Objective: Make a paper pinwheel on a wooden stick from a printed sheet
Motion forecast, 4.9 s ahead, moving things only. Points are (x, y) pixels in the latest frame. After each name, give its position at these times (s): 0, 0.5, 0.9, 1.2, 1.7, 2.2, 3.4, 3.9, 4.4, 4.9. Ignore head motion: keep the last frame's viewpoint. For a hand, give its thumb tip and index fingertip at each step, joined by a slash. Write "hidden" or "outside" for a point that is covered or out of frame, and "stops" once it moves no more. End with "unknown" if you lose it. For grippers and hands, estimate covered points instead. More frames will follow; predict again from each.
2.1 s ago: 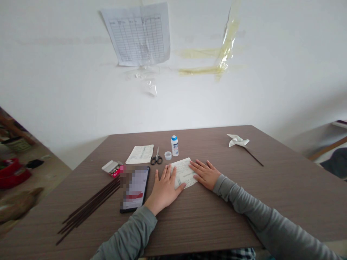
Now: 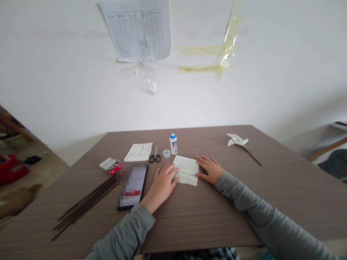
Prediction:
left hand: (175, 177)/(179, 170) (178, 184)/(179, 171) (178, 185)/(178, 173) (178, 181)/(179, 174) (177, 177)/(179, 173) (177, 176)/(178, 170) (171, 173)/(177, 172) (171, 172)/(177, 172) (172, 171)/(176, 172) (173, 170)/(176, 173)
right hand: (194, 175)/(192, 161) (196, 172)/(192, 168) (191, 179)/(187, 172) (192, 181)/(188, 172) (192, 187)/(187, 175) (192, 173)/(192, 175) (194, 168)/(191, 168) stops

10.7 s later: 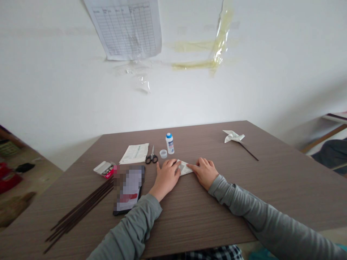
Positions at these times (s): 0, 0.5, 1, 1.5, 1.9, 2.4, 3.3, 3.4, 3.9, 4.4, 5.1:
left hand: (177, 169)/(182, 163) (177, 169)/(183, 164) (177, 169)/(183, 164) (179, 170)/(184, 163) (183, 172)/(184, 164) stops
right hand: (195, 169)/(186, 165) (195, 169)/(185, 165) (194, 169)/(187, 166) (192, 169)/(188, 167) (186, 171)/(188, 166) (195, 170)/(193, 159) (202, 164)/(197, 160) (197, 166)/(193, 160) (187, 173)/(186, 161) (196, 171)/(191, 161) (201, 166)/(189, 158)

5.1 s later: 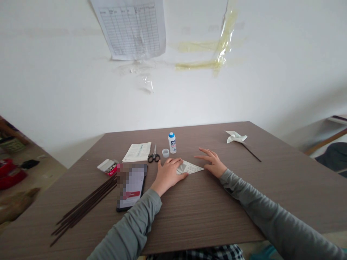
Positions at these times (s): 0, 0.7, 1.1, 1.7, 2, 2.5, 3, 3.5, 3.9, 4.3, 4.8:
left hand: (186, 173)/(185, 163) (186, 173)/(186, 163) (180, 175)/(181, 162) (170, 176)/(174, 163) (165, 178)/(170, 166) (160, 179)/(166, 167) (175, 171)/(179, 163) (182, 171)/(182, 165) (184, 173)/(183, 165) (181, 175)/(181, 164) (170, 176)/(175, 169)
right hand: (204, 166)/(192, 157) (191, 172)/(187, 163) (191, 172)/(187, 164) (192, 172)/(187, 164) (192, 172)/(187, 164) (192, 172)/(187, 163) (191, 172)/(188, 163) (189, 172)/(188, 162) (186, 173)/(187, 162) (191, 172)/(189, 163) (199, 170)/(195, 163)

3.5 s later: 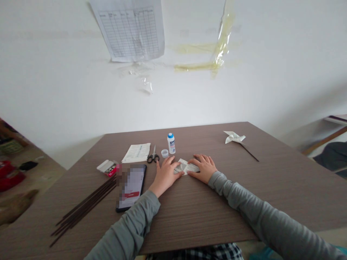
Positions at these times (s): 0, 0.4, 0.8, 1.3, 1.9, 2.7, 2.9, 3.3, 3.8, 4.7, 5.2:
left hand: (180, 172)/(181, 165) (182, 174)/(181, 165) (180, 175)/(180, 164) (169, 176)/(173, 169) (163, 178)/(171, 172) (177, 174)/(178, 169) (181, 173)/(179, 169) (179, 175)/(179, 168) (172, 175)/(177, 166) (165, 178)/(174, 170) (170, 174)/(173, 166)
right hand: (187, 172)/(187, 163) (185, 173)/(186, 163) (190, 172)/(188, 163) (197, 170)/(194, 164) (203, 170)/(197, 166) (187, 173)/(191, 165) (186, 173)/(187, 163) (187, 172)/(188, 163) (195, 171)/(191, 163) (201, 170)/(194, 165) (194, 168)/(191, 163)

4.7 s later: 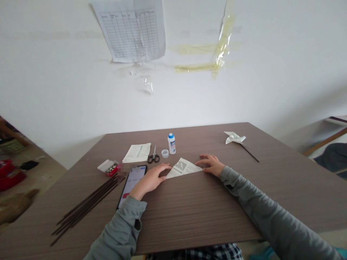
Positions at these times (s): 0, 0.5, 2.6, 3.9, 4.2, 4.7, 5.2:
square printed paper sheet: (183, 168) (183, 166) (185, 176) (184, 173) stops
left hand: (165, 178)/(174, 170) (170, 174)/(173, 166) (172, 178)/(175, 174) (170, 177)/(180, 173) (176, 183)/(179, 172) (177, 184)/(180, 174) (177, 180)/(179, 174)
right hand: (201, 170)/(194, 165) (194, 168)/(191, 163) unknown

